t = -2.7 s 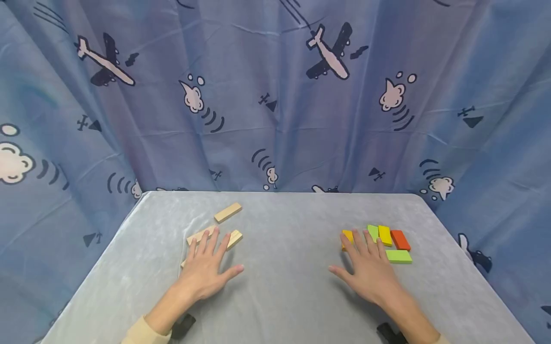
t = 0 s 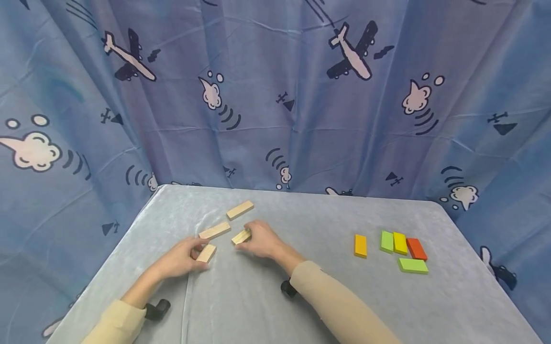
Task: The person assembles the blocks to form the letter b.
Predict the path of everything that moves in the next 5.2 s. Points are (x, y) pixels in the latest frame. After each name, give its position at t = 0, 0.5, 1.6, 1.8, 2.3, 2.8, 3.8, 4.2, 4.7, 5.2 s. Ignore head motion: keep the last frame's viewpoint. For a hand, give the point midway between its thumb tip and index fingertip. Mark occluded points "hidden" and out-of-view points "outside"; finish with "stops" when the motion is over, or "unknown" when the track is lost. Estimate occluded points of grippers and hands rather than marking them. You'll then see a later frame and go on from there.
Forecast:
striped pale wooden block: (241, 237) (241, 237) (264, 249) (276, 249) (294, 252) (305, 259) stops
short pale wooden block: (206, 254) (207, 253) (207, 254) (208, 254) (208, 254) (208, 254) (224, 256) (246, 258) (269, 268) (284, 280)
left hand: (219, 253) (220, 253) (221, 255) (220, 255) (221, 255) (221, 255) (236, 257) (259, 260) (281, 270) (297, 284)
right hand: (250, 236) (251, 238) (273, 248) (283, 248) (301, 252) (313, 258) (316, 263) stops

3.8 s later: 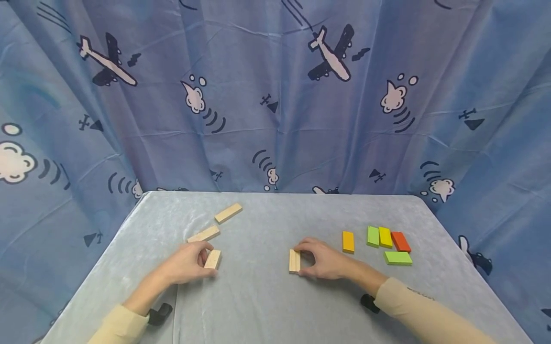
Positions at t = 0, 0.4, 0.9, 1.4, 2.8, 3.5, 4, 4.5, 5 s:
striped pale wooden block: (294, 261) (294, 261) (294, 261) (294, 261) (278, 261) stops
short pale wooden block: (213, 260) (235, 261) (258, 269) (274, 280) (277, 284) stops
left hand: (225, 260) (248, 262) (270, 270) (286, 283) (284, 287) (286, 289) (275, 276) (252, 243) (230, 227)
right hand: (304, 261) (304, 261) (304, 261) (303, 261) (287, 263) stops

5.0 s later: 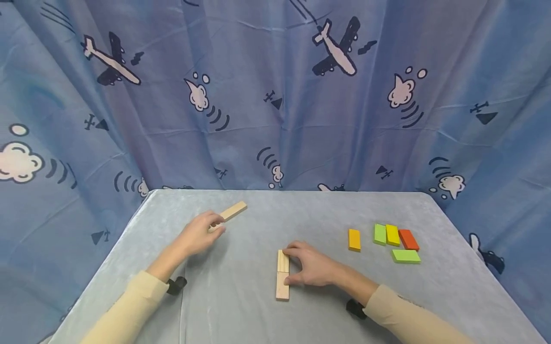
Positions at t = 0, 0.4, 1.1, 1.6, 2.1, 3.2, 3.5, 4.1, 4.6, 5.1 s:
long pale wooden block: (209, 232) (211, 233) (213, 235) (214, 237) (215, 237) (241, 237) (247, 236) (259, 232) (264, 229) (274, 228)
left hand: (235, 225) (224, 225) (223, 234) (224, 235) (226, 235) (252, 236) (258, 235) (269, 231) (274, 228) (284, 226)

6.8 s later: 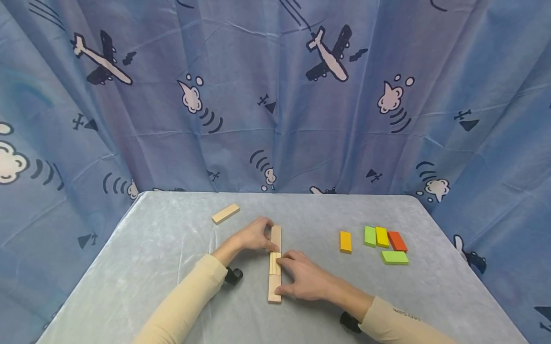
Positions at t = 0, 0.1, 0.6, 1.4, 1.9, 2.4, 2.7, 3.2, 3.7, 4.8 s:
long light tan wooden block: (226, 213) (226, 213) (226, 213) (226, 213) (227, 213) (229, 213) (229, 214) (232, 213) (231, 215) (247, 214)
left hand: (285, 236) (285, 236) (284, 237) (270, 215) (248, 201) (241, 208) (242, 212) (245, 210) (245, 213) (261, 216)

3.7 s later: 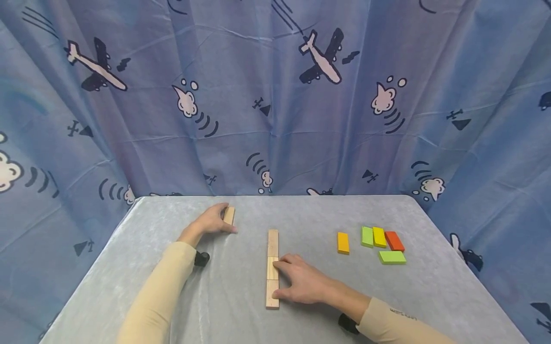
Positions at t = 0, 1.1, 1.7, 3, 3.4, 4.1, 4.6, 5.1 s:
long light tan wooden block: (228, 218) (245, 217) (261, 213) (274, 217) stops
left hand: (242, 216) (258, 219) (274, 214) (286, 215) (287, 217) (285, 224) (283, 233) (283, 240)
right hand: (282, 278) (281, 277) (281, 278) (281, 278) (286, 274) (316, 252) (336, 238) (346, 235)

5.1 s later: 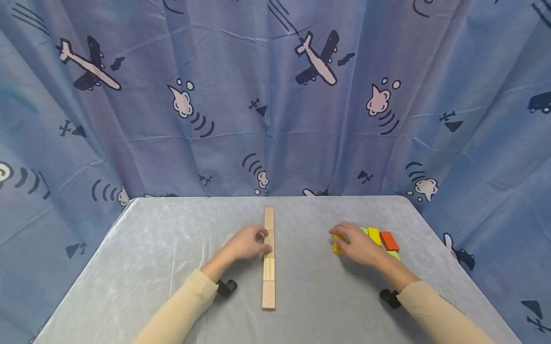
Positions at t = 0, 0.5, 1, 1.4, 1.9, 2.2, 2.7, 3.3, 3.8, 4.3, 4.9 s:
orange block: (338, 244) (337, 244) (333, 242) (326, 238) (312, 231) (302, 227) (288, 232) (284, 238) stops
right hand: (341, 235) (346, 239) (345, 242) (338, 238) (324, 231) (314, 227) (301, 231) (296, 238) (306, 236) (324, 242) (358, 247)

